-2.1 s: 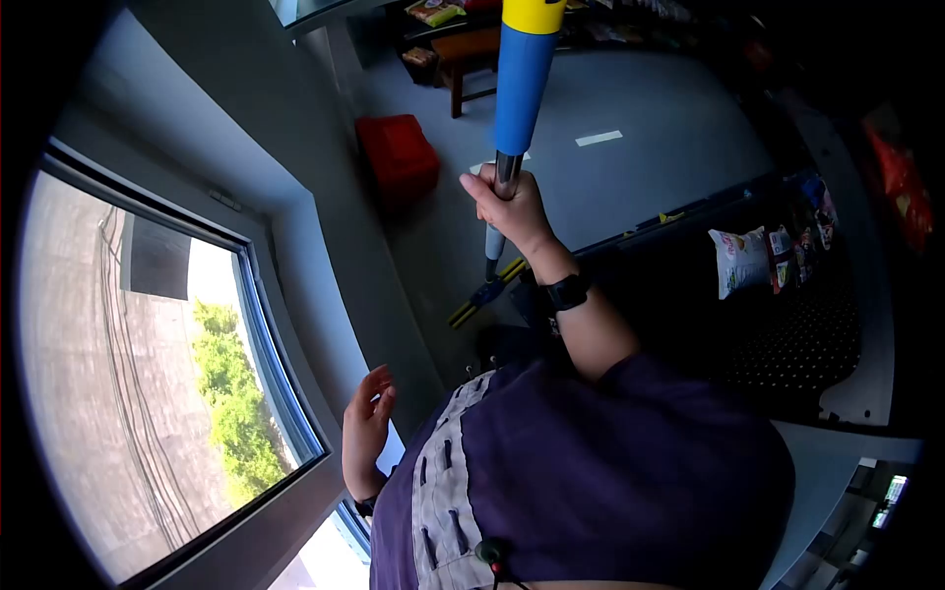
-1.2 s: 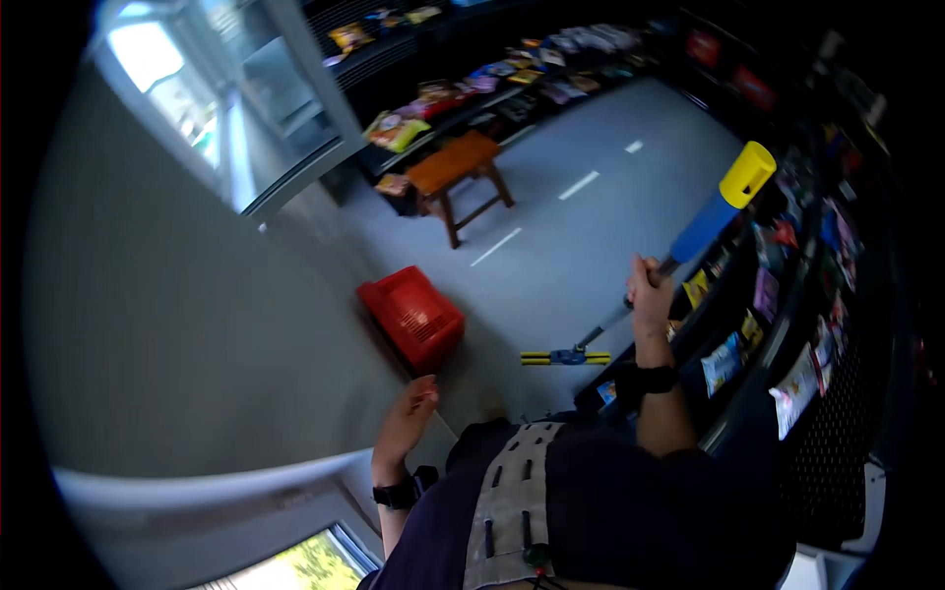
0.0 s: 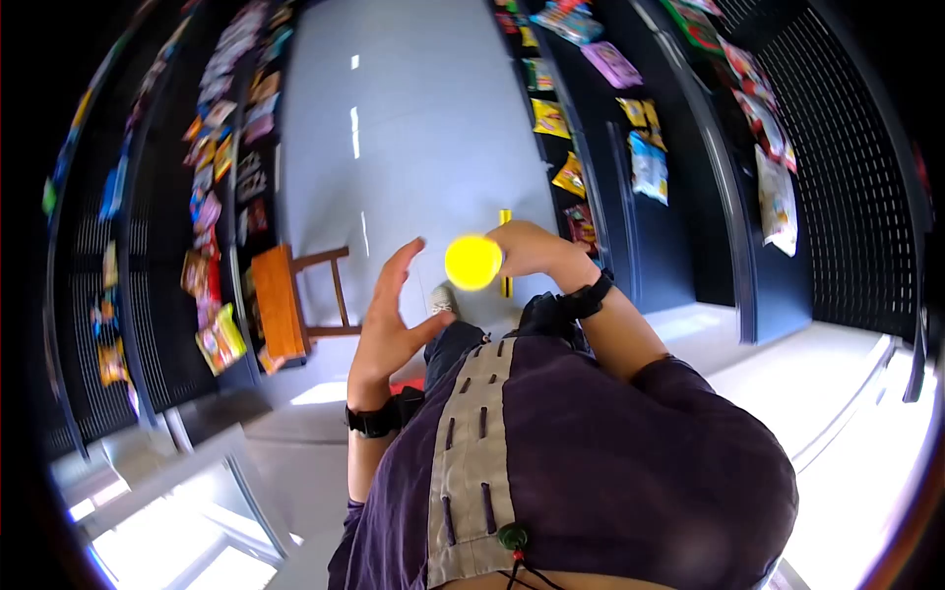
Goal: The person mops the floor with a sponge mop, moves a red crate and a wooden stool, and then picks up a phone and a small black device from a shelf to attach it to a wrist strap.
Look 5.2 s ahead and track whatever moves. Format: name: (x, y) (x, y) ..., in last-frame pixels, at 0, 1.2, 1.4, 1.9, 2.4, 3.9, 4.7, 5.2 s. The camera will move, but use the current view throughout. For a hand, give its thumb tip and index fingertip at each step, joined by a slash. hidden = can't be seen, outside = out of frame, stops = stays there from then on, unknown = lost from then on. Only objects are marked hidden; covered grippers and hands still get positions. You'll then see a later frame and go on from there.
sponge mop with blue and yellow handle: (490, 258) (572, 289) (591, 303) (588, 286) (572, 272) (500, 202) (476, 163) (477, 171)
gray-framed casement window sash: outside outside outside outside outside (699, 553) (624, 570) (604, 551)
left hand: (447, 318)/(424, 250) (576, 197)/(564, 188) (610, 217)/(596, 203) (582, 203)/(575, 205) (553, 185)/(546, 190) (467, 146)/(460, 146) (472, 147)/(464, 137) (470, 168)/(466, 160)
right hand: (479, 274)/(484, 258) (669, 531)/(670, 530) (669, 540)/(673, 539) (661, 526)/(667, 526) (662, 513)/(666, 516) (610, 415)/(626, 416) (555, 431)/(560, 433) (542, 433)/(551, 435)

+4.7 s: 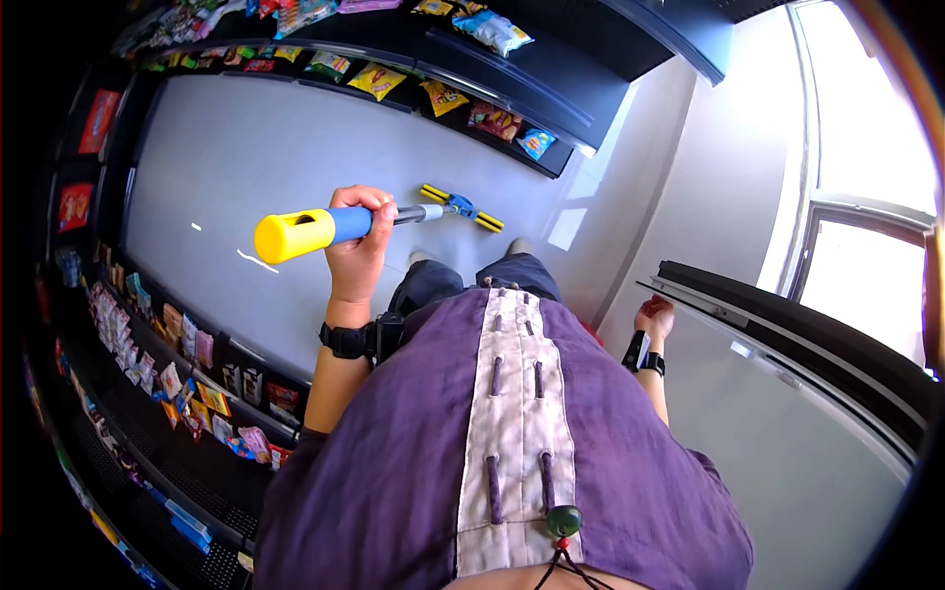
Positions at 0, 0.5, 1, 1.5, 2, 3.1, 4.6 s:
sponge mop with blue and yellow handle: (413, 214) (423, 218) (273, 250) (166, 328) (132, 306) (90, 280) (88, 194)
gray-framed casement window sash: (812, 376) (798, 390) (683, 435) hidden hidden hidden hidden
left hand: (394, 206)/(375, 206) (414, 223)/(402, 221) (235, 234)/(238, 244) (147, 338)/(151, 348) (127, 301)/(127, 312) (79, 298)/(82, 297) (92, 174)/(94, 172)
right hand: (658, 299)/(664, 296) (653, 311)/(660, 305) (588, 263)/(585, 262) (480, 180)/(475, 172) (353, 86)/(357, 89) (134, 109)/(138, 110) (69, 156)/(70, 157)

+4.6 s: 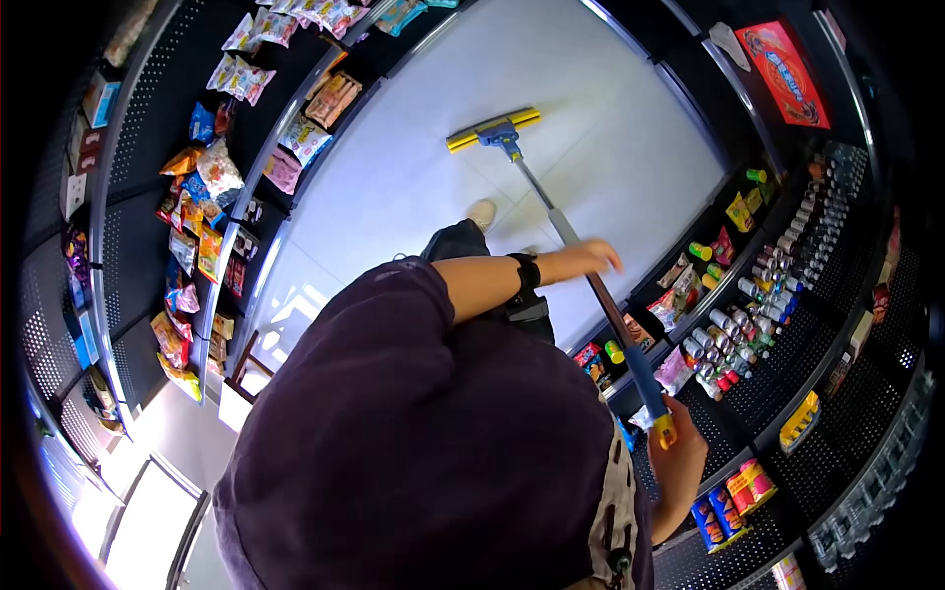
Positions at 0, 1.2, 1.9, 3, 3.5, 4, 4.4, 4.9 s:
sponge mop with blue and yellow handle: (576, 251) (530, 226) (600, 320) (598, 168) (610, 193) (567, 157) (632, 256) (619, 211)
left hand: (611, 279)/(614, 270) (529, 211)/(529, 217) (610, 328)/(605, 334) (601, 179)/(603, 188) (621, 204)/(621, 210) (559, 156)/(563, 167) (640, 275)/(637, 281) (620, 238)/(619, 240)
right hand: (657, 429)/(673, 399) (611, 359)/(620, 339) (653, 471)/(662, 464) (705, 299)/(708, 282) (739, 304)/(743, 298) (685, 265)/(692, 248) (713, 397)/(720, 394) (662, 366)/(669, 364)

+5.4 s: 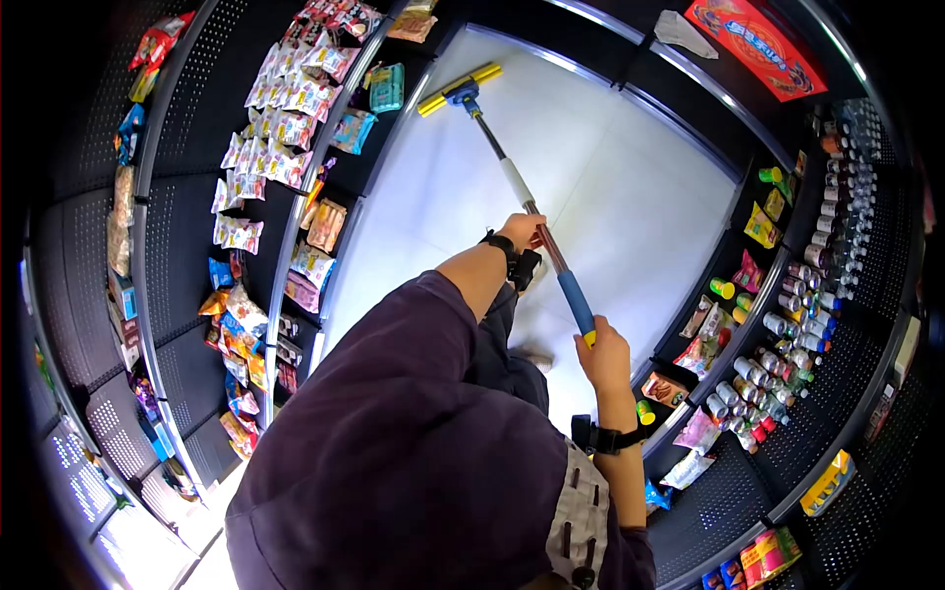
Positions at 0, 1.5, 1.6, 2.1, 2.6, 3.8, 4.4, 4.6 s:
sponge mop with blue and yellow handle: (526, 201) (572, 293) (570, 307) (565, 185) (603, 225) (623, 105) (686, 159) (723, 216)
left hand: (543, 219)/(542, 223) (592, 337)/(592, 337) (590, 360)/(589, 358) (583, 228)/(583, 230) (623, 266)/(624, 270) (622, 133)/(626, 136) (675, 193)/(674, 179) (704, 237)/(705, 223)
right hand: (578, 335)/(594, 324) (618, 437)/(632, 434) (602, 460)/(615, 461) (610, 320)/(625, 322) (659, 381)/(673, 375) (732, 186)/(741, 180) (811, 274)/(815, 263) (825, 349)/(829, 334)

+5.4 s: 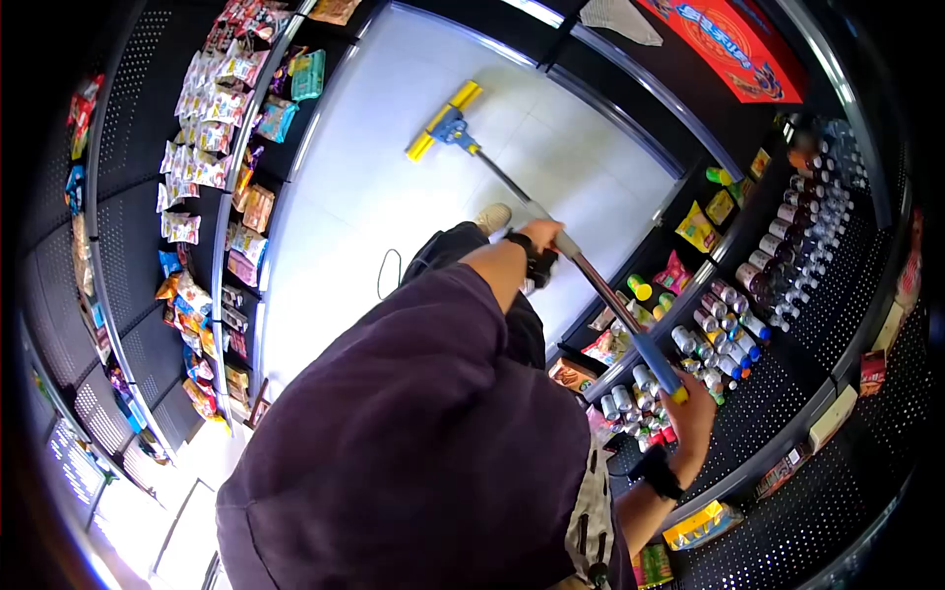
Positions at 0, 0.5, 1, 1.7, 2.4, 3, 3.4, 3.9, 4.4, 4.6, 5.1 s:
sponge mop with blue and yellow handle: (558, 239) (449, 170) (537, 312) (534, 363) (523, 311) (465, 406) (548, 352) (548, 386) (455, 464) (457, 472) (459, 404)
left hand: (567, 237)/(562, 234) (456, 162)/(462, 170) (535, 317)/(540, 312) (525, 377)/(523, 376) (511, 311)/(512, 311) (453, 423)/(450, 421) (532, 354)/(526, 354) (538, 383)/(537, 383) (460, 460)/(452, 456) (460, 474)/(454, 472) (474, 388)/(465, 388)
right hand: (666, 389)/(676, 375) (558, 296)/(568, 270) (588, 467)/(601, 456) (505, 501)/(514, 500) (479, 461)/(490, 464) (394, 513)/(397, 513) (468, 462)/(474, 464) (476, 482)/(485, 485) (400, 554)/(410, 553) (410, 569)/(417, 567) (437, 519)/(443, 516)

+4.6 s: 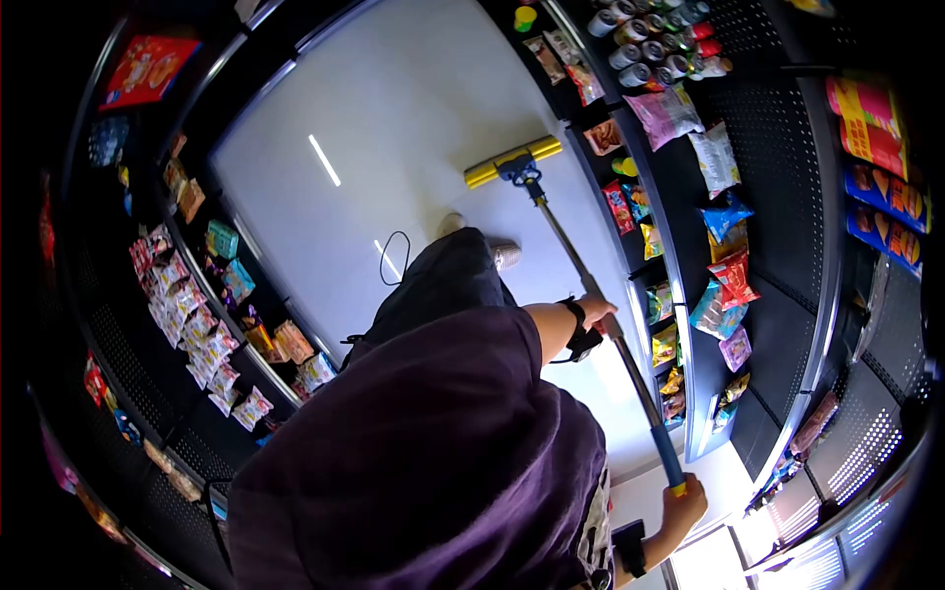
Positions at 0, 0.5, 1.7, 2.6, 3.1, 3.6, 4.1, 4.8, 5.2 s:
sponge mop with blue and yellow handle: (598, 299) (461, 208) (568, 346) (334, 259) (496, 341) (557, 379) (393, 360) (511, 418) (574, 452)
left hand: (619, 308)/(613, 314) (483, 196)/(483, 209) (601, 359)/(601, 364) (359, 245)/(362, 246) (512, 314)/(513, 314) (581, 370)/(582, 375) (409, 328)/(417, 329) (526, 392)/(528, 394) (585, 458)/(582, 463)
right hand: (676, 491)/(683, 478) (604, 362)/(605, 348) (667, 478)/(671, 473) (438, 335)/(434, 318) (621, 453)/(626, 437) (669, 493)/(671, 489) (508, 437)/(503, 431) (595, 512)/(601, 502) (590, 554)/(597, 548)

